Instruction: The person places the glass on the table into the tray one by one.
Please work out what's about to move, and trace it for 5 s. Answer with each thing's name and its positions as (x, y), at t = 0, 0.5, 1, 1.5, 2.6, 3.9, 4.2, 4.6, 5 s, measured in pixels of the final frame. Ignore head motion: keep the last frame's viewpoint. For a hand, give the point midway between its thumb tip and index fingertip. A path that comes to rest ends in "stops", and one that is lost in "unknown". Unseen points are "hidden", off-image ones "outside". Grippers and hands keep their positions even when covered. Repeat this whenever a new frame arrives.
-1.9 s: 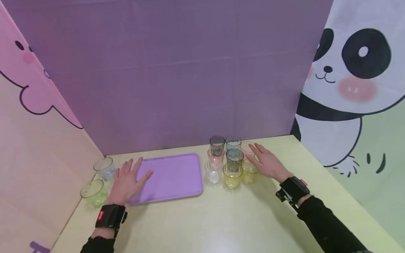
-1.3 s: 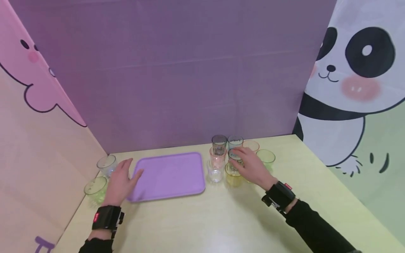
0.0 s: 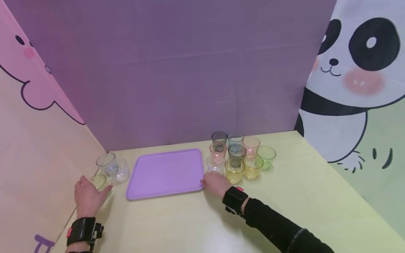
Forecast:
green glass: (99, 183) (101, 187) (101, 184) (111, 170) (144, 154) stops
left hand: (98, 181) (97, 182) (99, 179) (112, 165) (144, 150) stops

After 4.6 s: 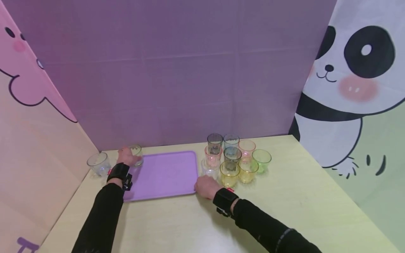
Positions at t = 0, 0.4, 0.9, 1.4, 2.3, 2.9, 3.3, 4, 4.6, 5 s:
clear glass: (114, 169) (114, 169) (114, 169) (114, 169) (114, 169) (113, 168) (114, 168) (114, 167) (121, 167) (129, 171)
left hand: (135, 153) (134, 152) (129, 152) (114, 161) (110, 167) (112, 166) (112, 166) (114, 162) (126, 160) (133, 164)

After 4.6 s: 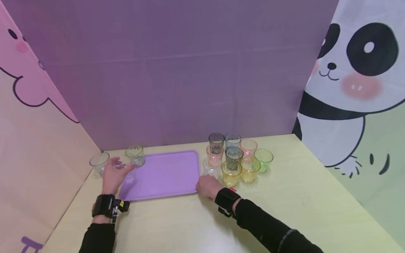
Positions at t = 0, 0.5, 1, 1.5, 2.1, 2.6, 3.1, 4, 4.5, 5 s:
clear glass: (123, 167) (131, 171) stops
left hand: (128, 160) (135, 164) (134, 165) (133, 164) (133, 164) (128, 159) (113, 159) (100, 160) (103, 161) (104, 161)

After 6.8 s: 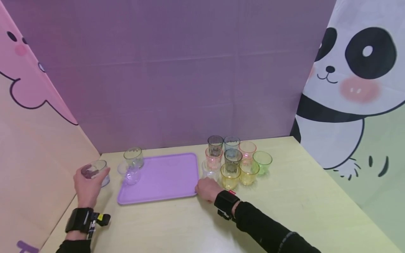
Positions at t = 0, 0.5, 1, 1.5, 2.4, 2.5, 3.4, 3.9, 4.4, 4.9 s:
blue glass: (97, 173) (102, 176) (110, 179) (119, 184) (124, 188) stops
left hand: (100, 166) (104, 169) (114, 172) (122, 181) (126, 185) (126, 186) (113, 178) (120, 188) stops
right hand: (200, 191) (200, 191) (200, 191) (200, 191) (200, 191) (200, 191) (200, 191) (200, 191) (199, 190) (195, 180)

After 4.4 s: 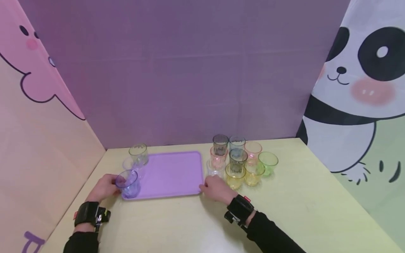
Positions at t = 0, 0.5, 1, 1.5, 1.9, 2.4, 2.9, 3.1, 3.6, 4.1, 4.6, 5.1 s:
green glass: (268, 164) (268, 164) (268, 164) (268, 164) (268, 164) (268, 164) (266, 165) (267, 164) (272, 161) (277, 154) (266, 149) (241, 149)
right hand: (203, 189) (200, 178) (210, 165) (242, 148) (269, 145) (272, 156) (269, 159) (268, 159) (274, 155) (278, 146) (265, 141) (237, 142)

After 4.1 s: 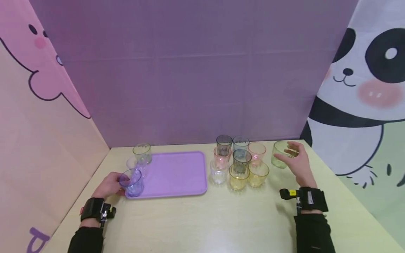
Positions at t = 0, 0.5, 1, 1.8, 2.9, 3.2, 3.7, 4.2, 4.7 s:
green glass: (282, 155) (272, 149) (246, 149) (190, 160) (166, 157) (161, 154) (163, 154) (159, 153) (159, 152)
right hand: (282, 147) (269, 142) (241, 143) (186, 156) (166, 154) (163, 152) (164, 152) (162, 150) (163, 148)

